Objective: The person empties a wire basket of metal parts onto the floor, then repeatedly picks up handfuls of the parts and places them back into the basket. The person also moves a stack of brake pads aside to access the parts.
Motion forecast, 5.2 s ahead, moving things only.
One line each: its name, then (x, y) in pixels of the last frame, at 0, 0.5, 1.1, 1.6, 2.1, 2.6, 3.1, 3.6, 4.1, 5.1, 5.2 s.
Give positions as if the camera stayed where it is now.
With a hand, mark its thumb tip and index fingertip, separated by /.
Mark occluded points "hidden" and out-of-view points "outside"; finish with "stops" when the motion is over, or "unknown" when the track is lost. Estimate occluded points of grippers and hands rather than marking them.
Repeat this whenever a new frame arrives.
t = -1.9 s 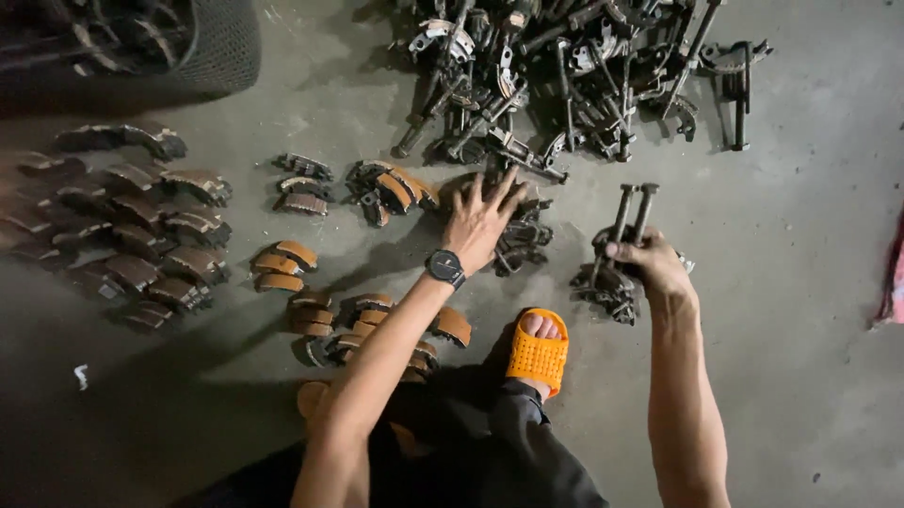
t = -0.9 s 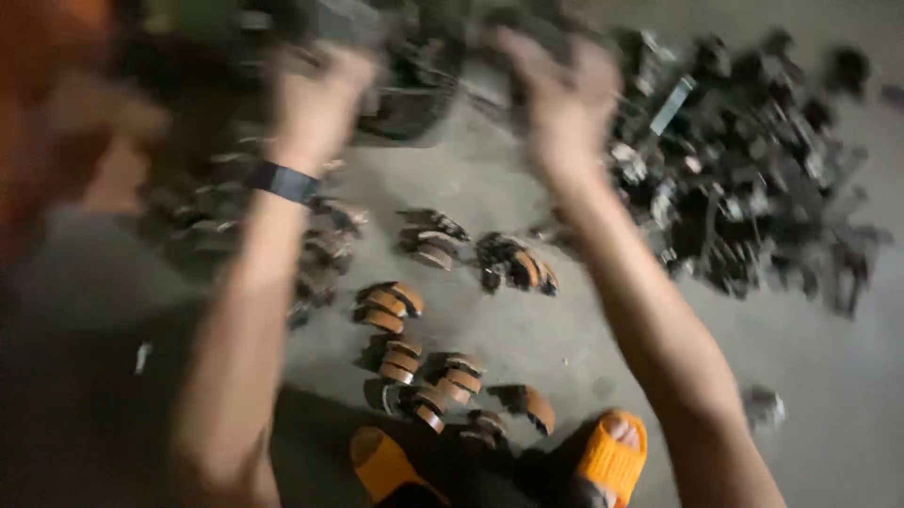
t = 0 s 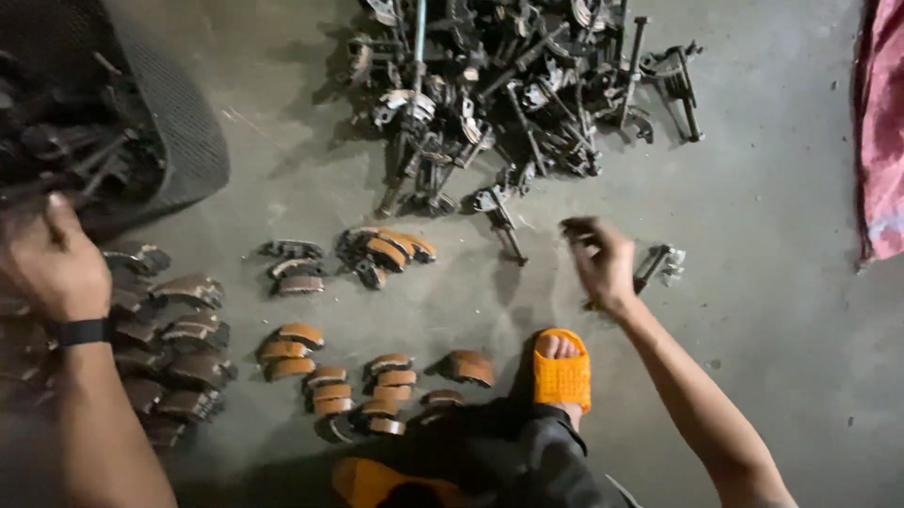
metal brake shoe with bolt: hidden hidden (573, 164) (581, 164) (589, 274) (547, 283) (534, 288) (505, 296) (494, 285) (478, 219) (479, 219)
metal brake shoe with bolt: hidden hidden (631, 173) (631, 173) (631, 173) (632, 174) (654, 246) (608, 253) stops
metal brake shoe with bolt: hidden hidden hidden hidden (598, 207) (598, 207) (598, 207) (674, 274) (666, 276) (652, 279) (652, 279)
metal brake shoe with bolt: hidden hidden hidden (561, 185) (561, 185) (561, 185) (561, 185) (561, 185) (584, 235) stops
left hand: (46, 198)/(65, 224) (495, 230)/(491, 201) (538, 242)/(538, 236) (559, 258)/(558, 256) (625, 285)/(621, 262) (578, 278)/(585, 293) (560, 290)/(566, 304) (532, 300)/(538, 307) (523, 289)/(525, 282) (504, 239)/(480, 245) (498, 239)/(478, 247)
right hand: (574, 237)/(561, 227) (560, 176)/(596, 143) (644, 220)/(650, 212) (589, 188)/(594, 161) (604, 287)/(602, 269) (627, 188)/(627, 199) (648, 235)/(659, 231) (598, 235)/(618, 227) (599, 239)/(605, 225) (638, 365)/(631, 365) (651, 336)/(646, 337)

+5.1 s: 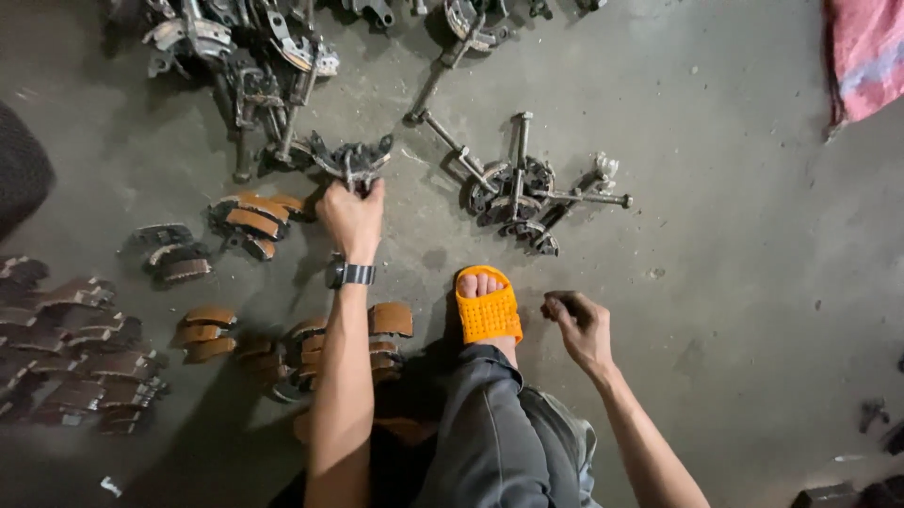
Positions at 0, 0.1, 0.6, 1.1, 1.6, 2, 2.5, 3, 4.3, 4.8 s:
metal brake shoe with bolt: (349, 164) (348, 164) (323, 235) (348, 254) (358, 243) (348, 234) (355, 218) (367, 230) outside outside
silver brake shoe with bolt: (350, 155) (351, 158) (312, 227) (341, 244) (369, 231) (373, 219) (359, 205) (379, 208) outside outside
metal brake shoe with bolt: (466, 31) (466, 31) (466, 31) (466, 31) (466, 31) (490, 49) (516, 72) (355, 247) outside outside
left hand: (384, 181)/(359, 194) (375, 183)/(356, 196) (342, 233)/(345, 228) (373, 266)/(379, 262) (387, 261)/(396, 265) (385, 246)/(398, 248) (393, 243)/(385, 242) (402, 260)/(397, 220) outside outside
right hand: (551, 298)/(546, 298) (558, 267)/(554, 268) (526, 20)/(526, 11) outside (508, 73)/(505, 52) (511, 35)/(506, 9) (516, 62)/(523, 51) (371, 279)/(344, 246) outside outside

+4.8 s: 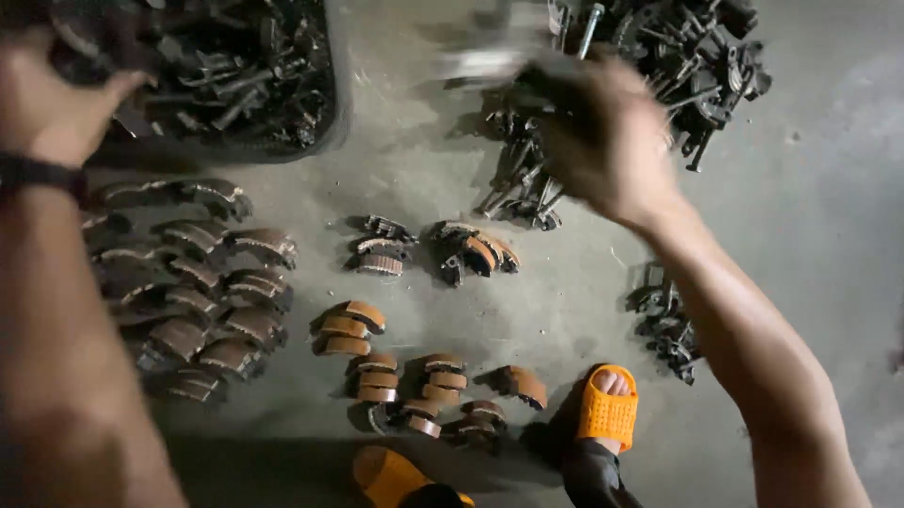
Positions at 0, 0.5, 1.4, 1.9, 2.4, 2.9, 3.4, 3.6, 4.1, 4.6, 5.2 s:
brake shoe with shiny blue bolt: (588, 35) (588, 35) (588, 35) (588, 35) (588, 35) (599, 32) (609, 32) (432, 15) outside hidden hidden
bunch of brake shoes with bolts: (525, 190) (525, 190) (550, 203) (560, 262) (558, 42) (546, 29) (552, 11) outside (66, 10) hidden hidden
bunch of dark brake shoes with bolts: hidden hidden (750, 238) (646, 144) (659, 174) (771, 160) (790, 154) (779, 151) outside hidden hidden
left hand: (138, 81)/(71, 42) (396, 290)/(397, 275) (570, 232)/(550, 200) (567, 287)/(561, 258) (605, 104)/(586, 92) (562, 67)/(573, 54) (589, 96)/(563, 100) (432, 77)/(415, 40) (48, 63)/(55, 43) (296, 41)/outside (684, 131)/(663, 74)
right hand: (545, 128)/(551, 76) (448, 100)/(448, 97) (703, 235)/(720, 224) (617, 135)/(613, 135) (629, 193)/(632, 202) (731, 160)/(734, 165) (751, 178)/(747, 179) (726, 196)/(728, 187) (217, 24)/(243, 27) (597, 208)/(587, 199) (748, 235)/(736, 229)

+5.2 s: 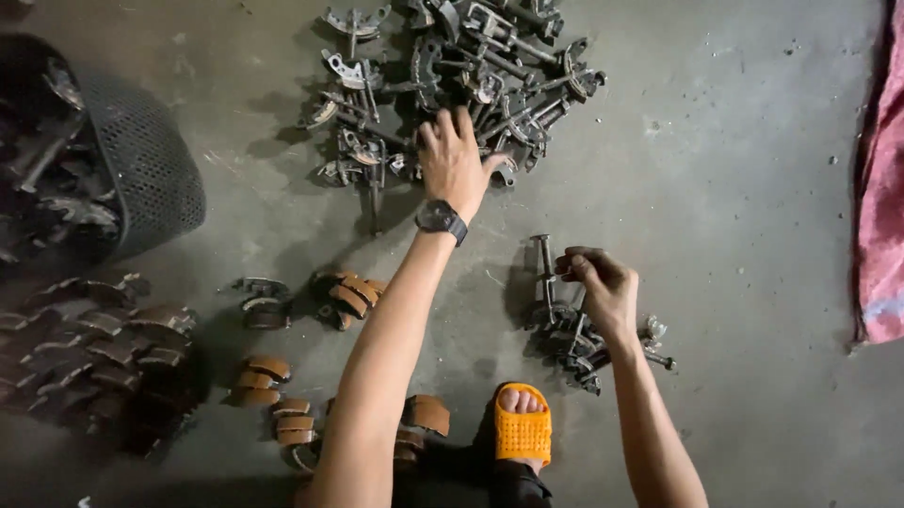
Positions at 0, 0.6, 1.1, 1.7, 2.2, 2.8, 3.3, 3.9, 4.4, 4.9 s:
metal brake shoe with bolt: (473, 158) (479, 198) (435, 222) (464, 222) (493, 291) (475, 323) (438, 268) (454, 249) (459, 275) (438, 297)
metal brake shoe with bolt: hidden (530, 196) (534, 196) (565, 246) (616, 274) (546, 353) (461, 294) (470, 251) (475, 278) (448, 296)
metal brake shoe with bolt: hidden hidden hidden (544, 143) (544, 143) (544, 143) (554, 124) (552, 202) stops
left hand: (502, 158)/(457, 110) (485, 242)/(470, 229) (455, 231)/(446, 245) (488, 245)/(481, 246) (482, 313)/(477, 300) (505, 339)/(502, 345) (487, 324)/(473, 324) (510, 278)/(495, 267) (508, 310)/(500, 300) (456, 340)/(464, 328)
right hand: (574, 257)/(566, 250) (599, 226)/(591, 223) (537, 190)/(537, 185) (563, 258)/(559, 231) (632, 282)/(632, 264) (562, 337)/(553, 336) (563, 94)/(565, 52) (582, 226)/(588, 208) (562, 220)/(587, 169) outside

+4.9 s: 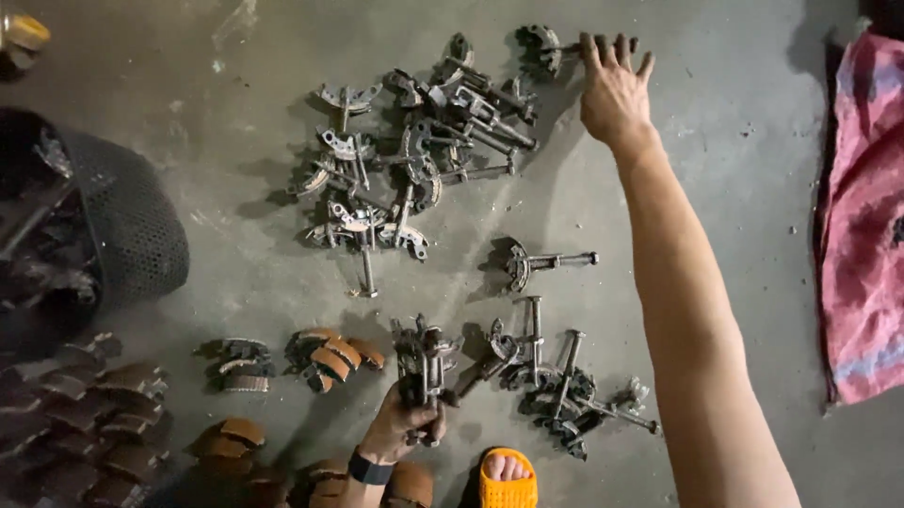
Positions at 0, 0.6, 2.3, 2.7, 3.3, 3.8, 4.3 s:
dark brake shoe with bolt: (554, 51) (476, 83) hidden hidden hidden hidden hidden
metal brake shoe with bolt: (421, 364) (375, 358) outside outside hidden hidden hidden
metal brake shoe with bolt: (431, 364) (386, 356) outside outside hidden hidden hidden
bunch of dark metal parts: hidden hidden (132, 441) outside hidden hidden hidden
silver brake shoe with long bolt: (362, 240) (362, 240) (362, 240) (362, 240) (362, 240) (360, 242) (317, 272)
dark brake shoe with bolt: hidden hidden hidden hidden hidden (410, 164) (390, 140)
left hand: (438, 411)/(447, 396) (399, 423)/(404, 384) outside outside unknown
right hand: (603, 87)/(592, 32) (481, 129)/(507, 95) (138, 488)/(160, 485) outside (369, 306)/(387, 308) (369, 344)/(363, 334) (365, 151)/(355, 136)

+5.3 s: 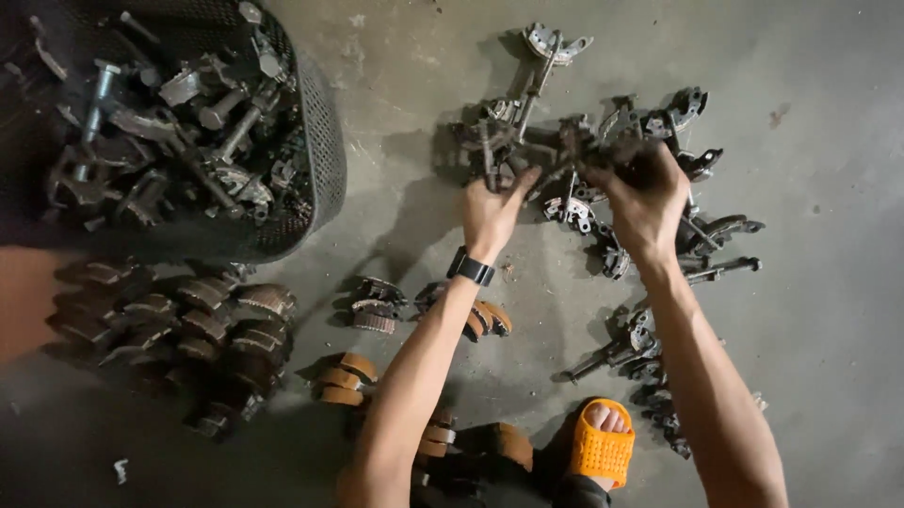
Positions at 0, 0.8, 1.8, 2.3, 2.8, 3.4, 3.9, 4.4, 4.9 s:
silver brake shoe with long bolt: (492, 155) (338, 177) (176, 204) (176, 204) (176, 204) (176, 204) (176, 204) (176, 204) hidden
dark brake shoe with bolt: (600, 148) (541, 171) hidden hidden hidden hidden hidden hidden hidden
silver brake shoe with bolt: (552, 51) (552, 51) (552, 51) (552, 45) (518, 281) (532, 126) (534, 170) (493, 227) (628, 197)
metal brake shoe with bolt: hidden (480, 175) (480, 175) (488, 154) (501, 260) (556, 122) (555, 167) (552, 217) (696, 195)
dark brake shoe with bolt: (723, 230) (723, 230) (723, 230) (723, 230) (723, 230) (711, 213) (718, 216) (704, 393) (730, 397)
left hand: (530, 172)/(519, 205) (335, 254)/(321, 269) (452, 176)/(458, 162) (493, 166)/(489, 150) (532, 252)/(535, 269) (579, 157)/(572, 126) (555, 212)/(537, 213) (587, 262)/(552, 247) (685, 242)/(688, 238)
right hand: (584, 165)/(617, 155) (497, 211)/(511, 178) (598, 72)/(590, 72) (557, 66)/(561, 58) (570, 277)/(570, 283) (658, 211)/(714, 198) (729, 259)/(745, 237) (725, 413)/(726, 398) (778, 360)/(766, 352)

